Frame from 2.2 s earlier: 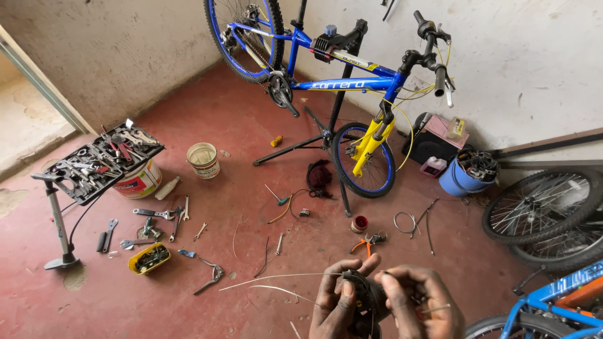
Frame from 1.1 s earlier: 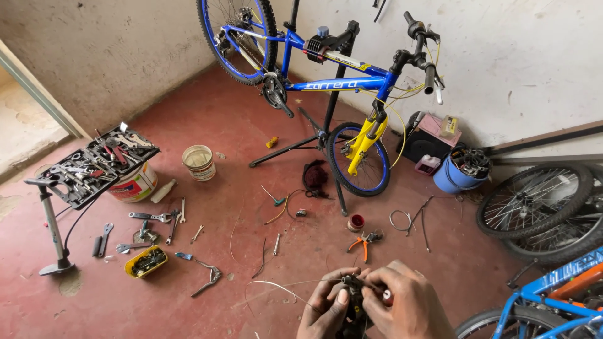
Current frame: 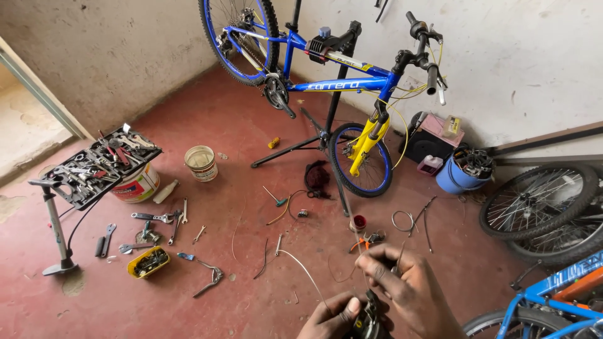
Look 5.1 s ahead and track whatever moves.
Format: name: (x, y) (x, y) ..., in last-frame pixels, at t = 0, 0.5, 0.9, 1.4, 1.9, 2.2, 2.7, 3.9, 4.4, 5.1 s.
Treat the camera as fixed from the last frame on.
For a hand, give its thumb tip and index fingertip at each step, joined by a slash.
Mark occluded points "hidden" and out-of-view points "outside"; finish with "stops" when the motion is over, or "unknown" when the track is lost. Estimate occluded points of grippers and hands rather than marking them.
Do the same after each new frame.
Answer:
black twist-grip gear shifter: (367, 320) (376, 324) (350, 288) (354, 294) (352, 294) (354, 298) (363, 304) (364, 312) (364, 316) (370, 322)
thin steel gear cable: (357, 240) (293, 277) (268, 282) (263, 291) (257, 293) (256, 285) (255, 282) (265, 280) (266, 282) (290, 263)
red-handled screwdriver: (396, 267) (399, 259) hidden hidden hidden hidden outside (443, 335) (428, 329) (418, 330)
left hand: (357, 302)/(380, 306) (360, 311)/(385, 302) (325, 282)/(334, 261) (341, 295)/(345, 266) (339, 296)/(344, 273) (338, 295)/(350, 266) (345, 301)/(350, 261) (344, 301)/(368, 283) (351, 302)/(375, 286) (361, 308)/(381, 301)
right hand: (367, 265)/(359, 269) (375, 258)/(361, 254) (371, 333)/(371, 332) (364, 324)/(370, 327) (400, 328)/(387, 310) (404, 320)/(399, 299) (416, 329)/(405, 299) (397, 324)/(391, 301) (384, 313)/(384, 300) (385, 314)/(379, 302)

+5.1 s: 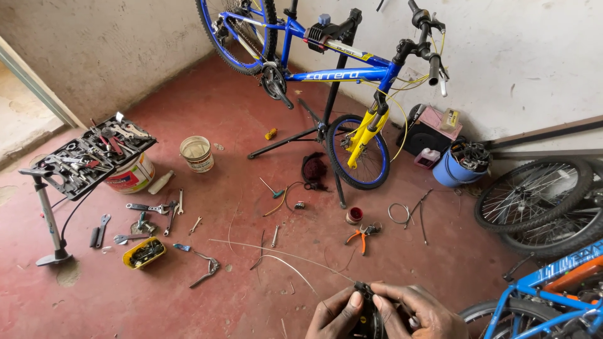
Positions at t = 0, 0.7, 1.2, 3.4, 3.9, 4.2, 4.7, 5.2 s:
black twist-grip gear shifter: (367, 313) (369, 318) (373, 311) (342, 271) (323, 257) (331, 265) (359, 296) (361, 295)
thin steel gear cable: (287, 254) (340, 227) (339, 227) (277, 266) (268, 268) (263, 262) (291, 259) (288, 256)
red-handled screwdriver: (415, 321) (406, 271) (397, 277) hidden hidden hidden (428, 310) (426, 301)
left hand: (359, 299)/(378, 292) (359, 296)/(382, 312) (362, 303)/(363, 301) (321, 268)/(340, 251) (300, 258)/(316, 238) (301, 260)/(326, 241) (334, 276)/(363, 268) (340, 277)/(363, 268)
right hand: (383, 305)/(377, 293) (387, 271)/(369, 269) (369, 276)/(364, 283) (345, 299)/(358, 304) unknown

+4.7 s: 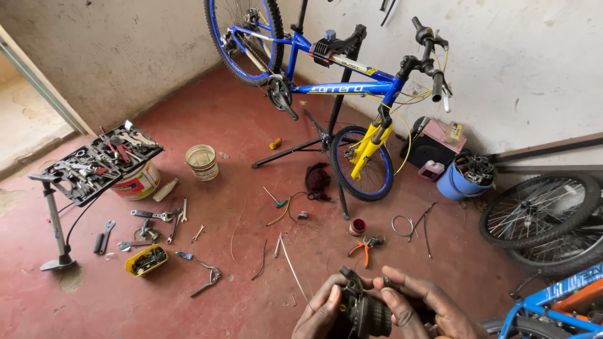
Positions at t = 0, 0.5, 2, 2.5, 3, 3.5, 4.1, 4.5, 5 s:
black twist-grip gear shifter: (361, 311) (363, 310) (371, 319) (379, 325) (374, 321) (384, 323) (382, 322) (379, 322) (384, 326)
thin steel gear cable: (293, 271) (290, 268) (320, 270) (334, 268) (320, 271) (330, 266) (318, 259) (320, 278) (327, 270)
red-handled screwdriver: (432, 327) (429, 318) (434, 332) (438, 323) (437, 323) (432, 325) (433, 327) (442, 326) (444, 321)
left hand: (336, 289)/(366, 283) (342, 291)/(366, 283) (359, 301)/(385, 299) (365, 308)/(388, 310) (358, 298)/(387, 295) (370, 306)/(393, 297) (371, 306)/(392, 291) (363, 306)/(391, 293) (369, 310)/(390, 281)
right hand: (391, 299)/(391, 277) (383, 307)/(383, 282) (401, 312)/(403, 279) (403, 325)/(394, 300) (406, 310)/(399, 286) (403, 309)/(399, 298) (399, 315)/(403, 314) (403, 317)/(398, 308) (407, 315)/(398, 301)

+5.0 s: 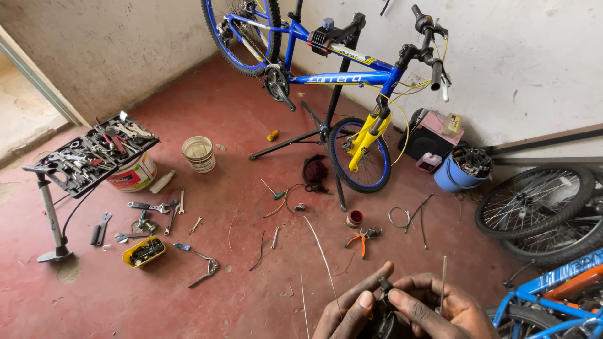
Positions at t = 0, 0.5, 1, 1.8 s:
red-handled screwdriver: (440, 311) (439, 324) (434, 319) (445, 311)
right hand: (404, 305)/(395, 292) (394, 311)/(395, 290) (397, 308)/(395, 293) (415, 314)/(403, 292)

